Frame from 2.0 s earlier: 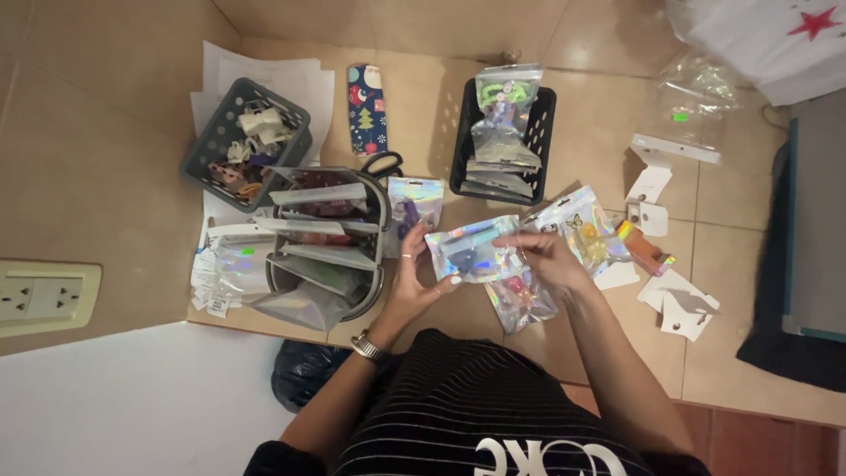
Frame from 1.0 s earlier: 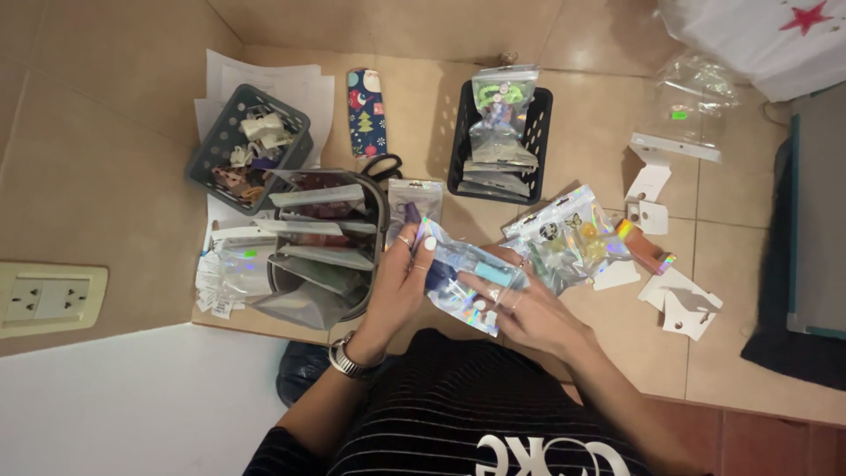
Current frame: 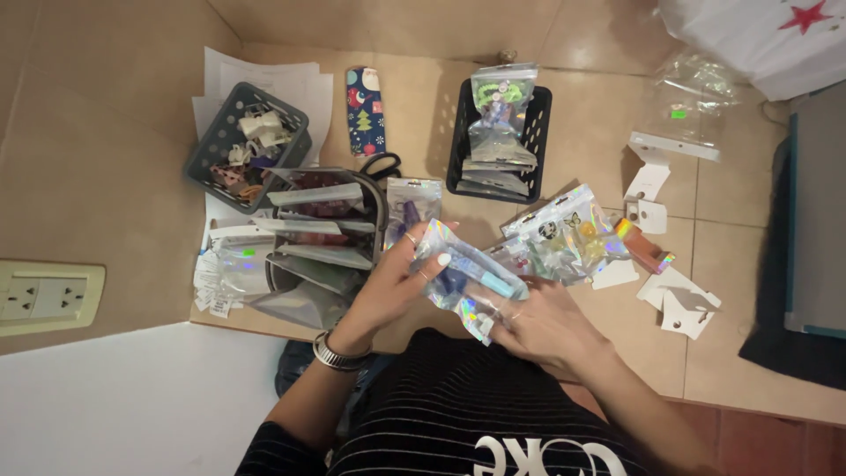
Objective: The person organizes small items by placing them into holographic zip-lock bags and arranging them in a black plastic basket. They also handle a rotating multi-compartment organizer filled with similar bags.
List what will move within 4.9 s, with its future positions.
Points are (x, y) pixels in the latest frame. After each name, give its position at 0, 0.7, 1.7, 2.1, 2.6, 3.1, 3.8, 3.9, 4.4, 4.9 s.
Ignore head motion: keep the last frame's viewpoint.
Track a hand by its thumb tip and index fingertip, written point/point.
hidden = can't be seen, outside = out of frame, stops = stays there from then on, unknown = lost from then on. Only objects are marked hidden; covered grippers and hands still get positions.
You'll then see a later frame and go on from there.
left hand: (446, 256)/(454, 226) (472, 299)/(453, 248) (476, 291)/(466, 263) (482, 295)/(468, 259) (469, 297)/(451, 242) (482, 308)/(474, 243) (472, 305)/(459, 244) (474, 304)/(457, 246) (459, 285)/(435, 235) (481, 292)/(460, 254)
right hand: (489, 320)/(459, 283) (503, 325)/(485, 298) (496, 323)/(476, 293) (496, 322)/(477, 288) (496, 335)/(496, 313) (497, 334)/(476, 301) (490, 331)/(479, 308) (493, 334)/(485, 314) (518, 303)/(496, 298) (496, 275)/(501, 266)

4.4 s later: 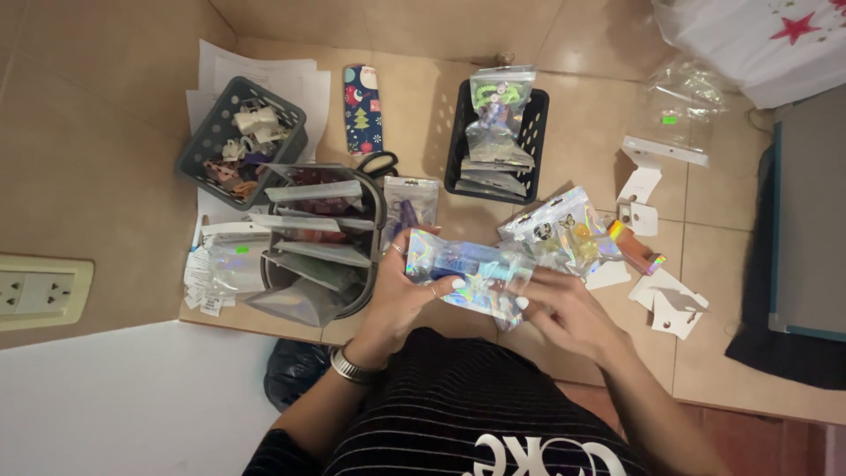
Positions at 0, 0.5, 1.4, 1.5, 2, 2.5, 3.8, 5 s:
holographic zip-lock bag with blue hair clips: (467, 274) (468, 263) (454, 239) (455, 240) (456, 250) (460, 265) (464, 288) (486, 319)
left hand: (461, 281)/(436, 232) (481, 290)/(460, 251) (465, 262)/(431, 249) (468, 263)/(430, 249) (468, 275)/(451, 261) (467, 289)/(454, 275) (460, 305)/(446, 302) (470, 328)/(484, 294)
right hand: (519, 300)/(497, 295) (497, 272)/(501, 264) (472, 256)/(476, 250) (478, 251)/(478, 252) (477, 272)/(476, 277) (474, 261)/(473, 267) (501, 276)/(493, 269) (518, 351)/(500, 331)

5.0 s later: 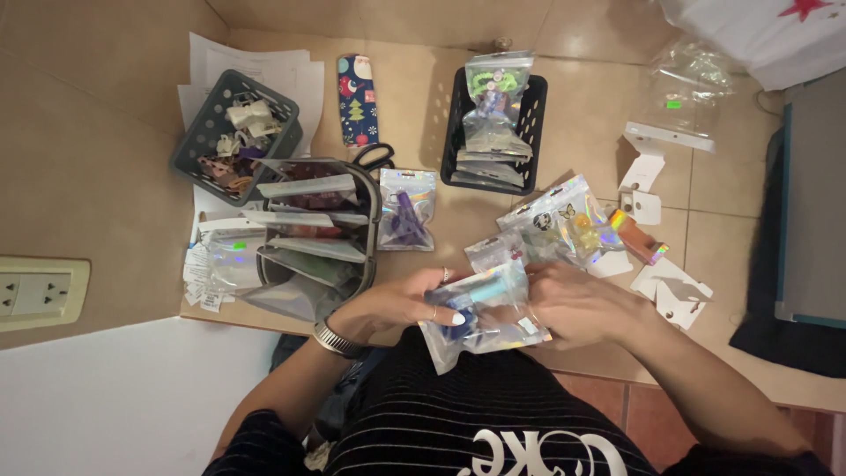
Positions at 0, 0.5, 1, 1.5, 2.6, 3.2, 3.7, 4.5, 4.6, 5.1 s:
holographic zip-lock bag with blue hair clips: (481, 313) (483, 293) (461, 274) (443, 253) (467, 275) (459, 276) (456, 275) (453, 278) stops
left hand: (464, 323)/(480, 288) (467, 324)/(473, 295) (481, 278)/(466, 279) (455, 247)/(445, 255) (466, 259)/(453, 263) (455, 252)/(447, 249) (454, 242)/(445, 247) (450, 244)/(443, 254) (445, 244)/(437, 255) (442, 255)/(429, 263)
right hand: (514, 345)/(496, 325) (517, 343)/(511, 309) (481, 274)/(477, 268) (463, 250)/(465, 248) (477, 246)/(475, 254) (450, 268)/(458, 258) (451, 268)/(457, 261) (442, 269)/(452, 264) (447, 262)/(454, 265) (450, 258)/(456, 256)

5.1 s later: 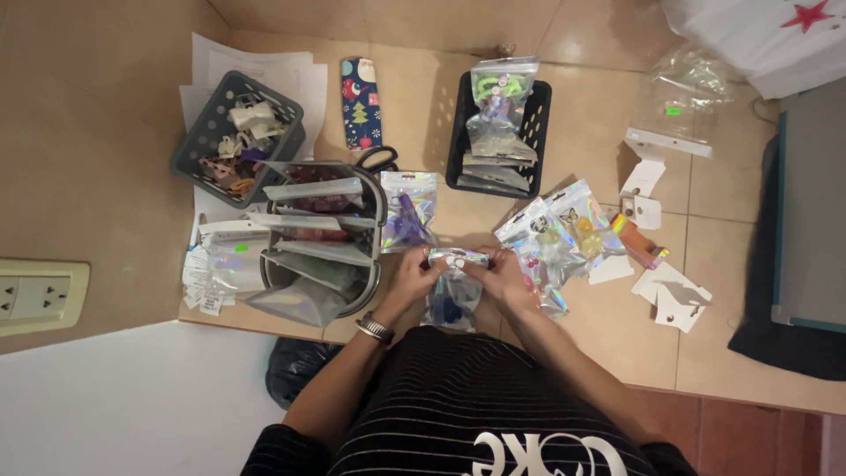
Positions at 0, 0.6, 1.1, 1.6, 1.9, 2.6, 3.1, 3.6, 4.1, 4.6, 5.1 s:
holographic zip-lock bag with blue hair clips: (455, 287) (457, 275) (458, 277) (467, 269) (476, 268) (487, 271) (479, 282) (486, 285) (484, 290) (484, 282) (463, 275)
left hand: (445, 258)/(433, 266) (451, 247)/(447, 247) (459, 252)/(446, 253) (444, 242)/(447, 250) (452, 256)/(453, 251) (478, 285)/(477, 271) (478, 296)/(474, 275) (491, 303)/(489, 277) (488, 290)/(482, 275) (481, 300)/(474, 276) (471, 267)/(461, 255)
right hand: (454, 261)/(460, 259) (442, 283)/(449, 276) (460, 279)/(471, 265) (490, 290)/(510, 267) (511, 273)/(515, 272) (504, 275)/(528, 250) (491, 291)/(507, 261) (497, 286)/(514, 268) (496, 290)/(507, 257) (504, 268)/(504, 270) (485, 285)/(485, 273)

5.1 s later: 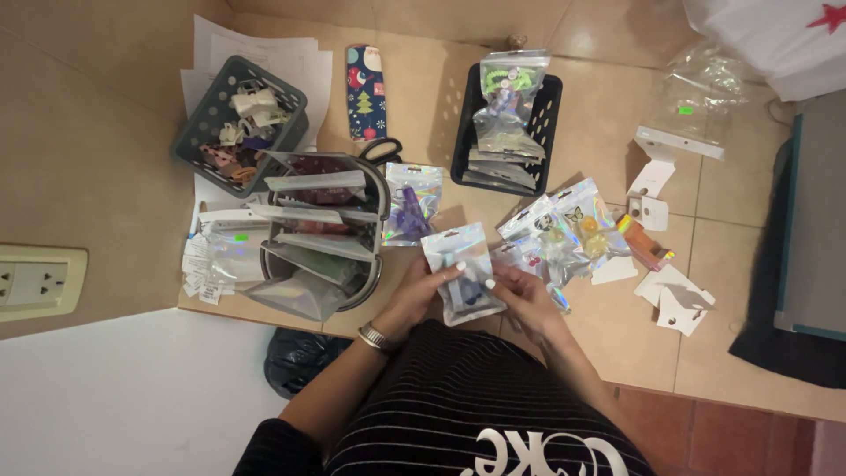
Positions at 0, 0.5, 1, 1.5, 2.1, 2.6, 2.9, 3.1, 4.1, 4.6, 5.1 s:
left hand: (472, 266)/(462, 253) (472, 275)/(462, 256) (476, 294)/(468, 272) (477, 299)/(466, 280) (476, 293)/(466, 274) (470, 296)/(460, 278) (470, 295)/(460, 280) (471, 296)/(463, 281) (466, 293)/(460, 278) (463, 278)/(448, 285) (458, 273)/(450, 276)
right hand: (486, 284)/(486, 272) (482, 289)/(479, 283) (469, 278)/(475, 273) (461, 275)/(476, 278) (488, 258)/(483, 271) (489, 252)/(498, 243) (493, 251)/(494, 252) (494, 253)/(497, 260) (489, 251)/(484, 250) (480, 247)/(473, 246) (471, 268)/(473, 243)

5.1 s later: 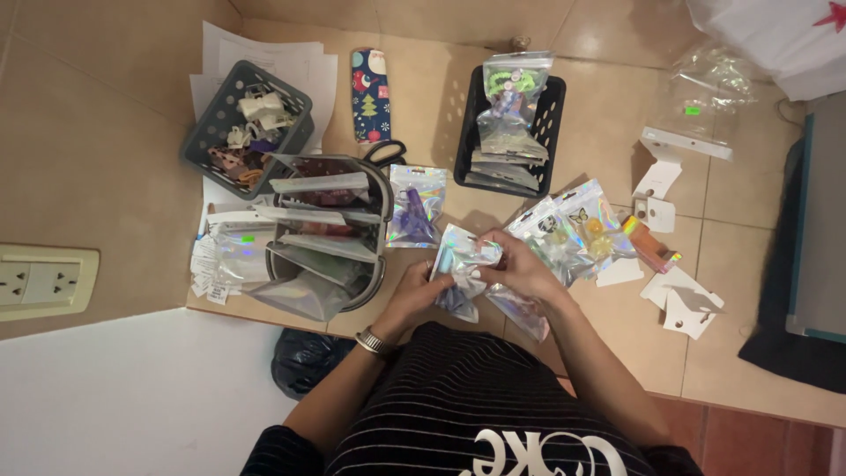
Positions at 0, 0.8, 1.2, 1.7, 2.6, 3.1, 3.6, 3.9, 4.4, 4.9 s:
holographic zip-lock bag with blue hair clips: (464, 272) (465, 273) (459, 270) (470, 258) (484, 280) (478, 281) (480, 275) (480, 280) (470, 261) (466, 262)
left hand: (460, 276)/(452, 278) (460, 273)/(450, 281) (450, 273)/(435, 280) (465, 270)/(453, 257) (479, 290)/(475, 274) (471, 278)/(456, 283) (481, 279)/(468, 266) (487, 295)/(463, 284) (475, 268)/(457, 272) (469, 270)/(454, 273)
right hand: (473, 270)/(475, 245) (476, 255)/(487, 230) (478, 254)/(490, 243) (496, 246)/(499, 247) (503, 301)/(488, 286) (504, 310)/(475, 281) (500, 303)/(480, 283) (498, 291)/(488, 287) (489, 256)/(488, 233) (487, 254)/(481, 239)

